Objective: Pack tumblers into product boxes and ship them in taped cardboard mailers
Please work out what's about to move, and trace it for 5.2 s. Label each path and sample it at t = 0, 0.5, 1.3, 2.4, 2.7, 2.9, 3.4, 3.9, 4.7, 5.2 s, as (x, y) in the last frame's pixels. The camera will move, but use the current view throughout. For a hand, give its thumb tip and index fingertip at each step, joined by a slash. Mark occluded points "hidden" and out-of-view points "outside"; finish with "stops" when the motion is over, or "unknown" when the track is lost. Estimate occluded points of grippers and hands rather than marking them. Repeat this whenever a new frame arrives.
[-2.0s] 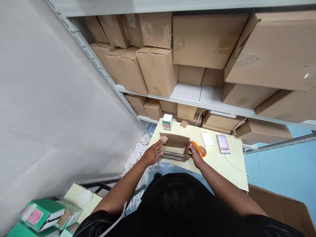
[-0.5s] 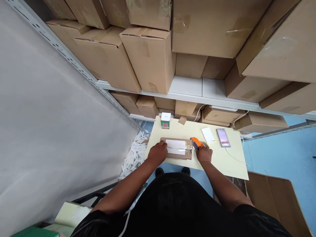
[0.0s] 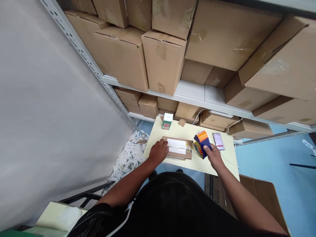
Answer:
brown cardboard mailer box: (177, 149) (175, 153) (175, 153) (178, 152) (179, 150) (178, 149) (183, 147) (185, 146) (185, 147) (187, 145)
orange and blue tape dispenser: (202, 144) (177, 146) (178, 147) (179, 148) (180, 147) (182, 146) (201, 146) (206, 150) (204, 153) (207, 156)
left hand: (168, 147)/(168, 145) (167, 137)/(168, 143) (156, 143)/(158, 144) (169, 157)/(169, 142) (173, 157)/(171, 140) (174, 154)/(174, 139) (175, 154)/(177, 139) (176, 154)/(177, 139) (173, 144)/(172, 140) (171, 159)/(169, 145)
right hand: (202, 146)/(201, 147) (177, 146)/(184, 149) (177, 149)/(184, 149) (176, 148)/(184, 148) (178, 147)/(186, 147) (180, 145)/(187, 147) (199, 145)/(206, 149) (204, 148)/(210, 151) (203, 156)/(205, 157) (204, 151)/(198, 149)

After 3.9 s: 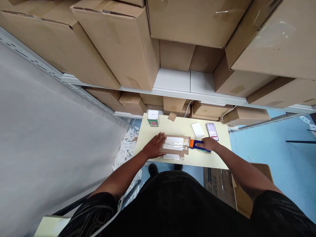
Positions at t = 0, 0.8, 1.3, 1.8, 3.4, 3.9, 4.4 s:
brown cardboard mailer box: (174, 146) (173, 147) (174, 146) (174, 150) (169, 155) (169, 153) (167, 157)
left hand: (166, 154)/(166, 138) (161, 144)/(161, 139) (160, 161)/(157, 146) (161, 144)/(161, 146) (161, 155)/(154, 143) (154, 152)/(152, 145) (151, 171)/(151, 164)
right hand: (196, 144)/(203, 146) (195, 152)/(198, 152) (193, 150)/(189, 146) (191, 143)/(188, 146) (183, 153)/(184, 151) (184, 154)/(184, 155) unknown

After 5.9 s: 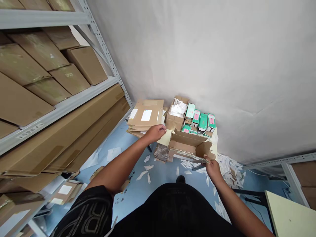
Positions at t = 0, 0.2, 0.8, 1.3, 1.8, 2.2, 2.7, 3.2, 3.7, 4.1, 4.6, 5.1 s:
brown cardboard mailer box: (190, 146) (189, 139) (184, 132) (176, 127) (175, 127) (188, 135) (250, 182) outside outside outside outside outside
small white packing paper wad: hidden hidden (176, 109) (177, 109) (175, 130) (186, 139) (244, 184) (308, 231) outside outside stops
left hand: (166, 131)/(166, 131) (169, 121)/(170, 121) (171, 114)/(172, 114) (172, 103)/(174, 105) (168, 114)/(172, 113) (179, 117)/(182, 114) (238, 160)/(243, 156) (307, 198)/(303, 196) outside outside outside outside
right hand: (204, 154)/(202, 163) (204, 145)/(202, 154) (197, 138)/(195, 148) (187, 134)/(184, 144) (185, 133)/(184, 143) (199, 150)/(194, 158) unknown

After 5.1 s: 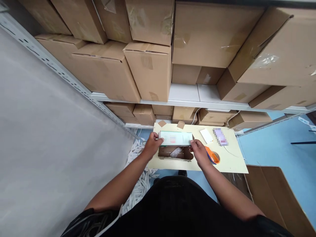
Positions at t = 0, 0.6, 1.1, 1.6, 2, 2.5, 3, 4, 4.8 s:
brown cardboard mailer box: (175, 152) (175, 150) (173, 152) (173, 153) (172, 166) (154, 227) outside outside outside
green and pink tumbler box: (176, 139) (176, 149) (174, 154) (173, 154) (172, 164) (157, 207) outside outside outside
left hand: (162, 138)/(157, 137) (161, 151)/(161, 152) (159, 155)/(156, 149) (159, 163)/(157, 157) (160, 186)/(159, 181) outside outside unknown
right hand: (192, 141)/(191, 143) (187, 155)/(187, 159) (189, 155)/(191, 155) (187, 157)/(188, 158) (187, 159)/(190, 163) (171, 203)/(175, 200) outside outside outside

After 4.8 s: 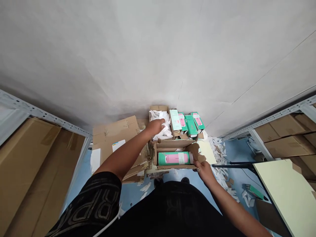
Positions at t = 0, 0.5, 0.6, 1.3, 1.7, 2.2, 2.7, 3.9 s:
brown cardboard mailer box: (176, 155) (176, 153) (176, 154) (198, 160) (238, 175) (302, 207) outside (311, 192)
green and pink tumbler box: (175, 158) (175, 156) (177, 157) (197, 165) (238, 181) (301, 213) (313, 201) hidden
crumpled white packing paper bunch: (163, 128) (185, 143) (187, 151) (195, 160) (237, 173) (304, 209) outside outside
left hand: (164, 126)/(164, 123) (175, 145)/(177, 143) (177, 154)/(182, 152) (177, 153)/(178, 141) (222, 168)/(216, 156) (290, 192)/(284, 182) (308, 182)/(305, 177) outside

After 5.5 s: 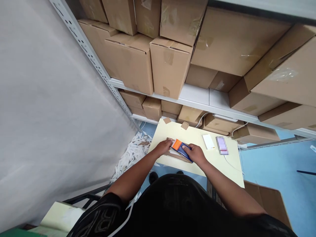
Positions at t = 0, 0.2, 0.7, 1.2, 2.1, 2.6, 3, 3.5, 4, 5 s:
brown cardboard mailer box: (178, 153) (178, 153) (178, 153) (178, 153) (179, 151) (179, 150) (180, 149) (179, 149) (178, 149) (181, 138)
orange and blue tape dispenser: (182, 149) (176, 147) (176, 146) (181, 148) (181, 149) (196, 152) (208, 161) (203, 165) (201, 155) (202, 157)
left hand: (173, 139)/(174, 144) (171, 137)/(173, 142) (170, 139)/(170, 144) (156, 137)/(157, 139) (171, 153)/(172, 141) (171, 153)/(172, 141) (171, 153)/(172, 141) (172, 152)/(172, 140) (167, 157)/(165, 145) (170, 143)/(170, 140)
right hand: (183, 146)/(187, 152) (177, 145)/(182, 150) (177, 144)/(182, 149) (182, 146)/(187, 150) (180, 146)/(186, 148) (195, 149)/(201, 154) (207, 157)/(212, 162) (202, 156)/(207, 165) (202, 161)/(203, 156) (201, 163)/(204, 161)

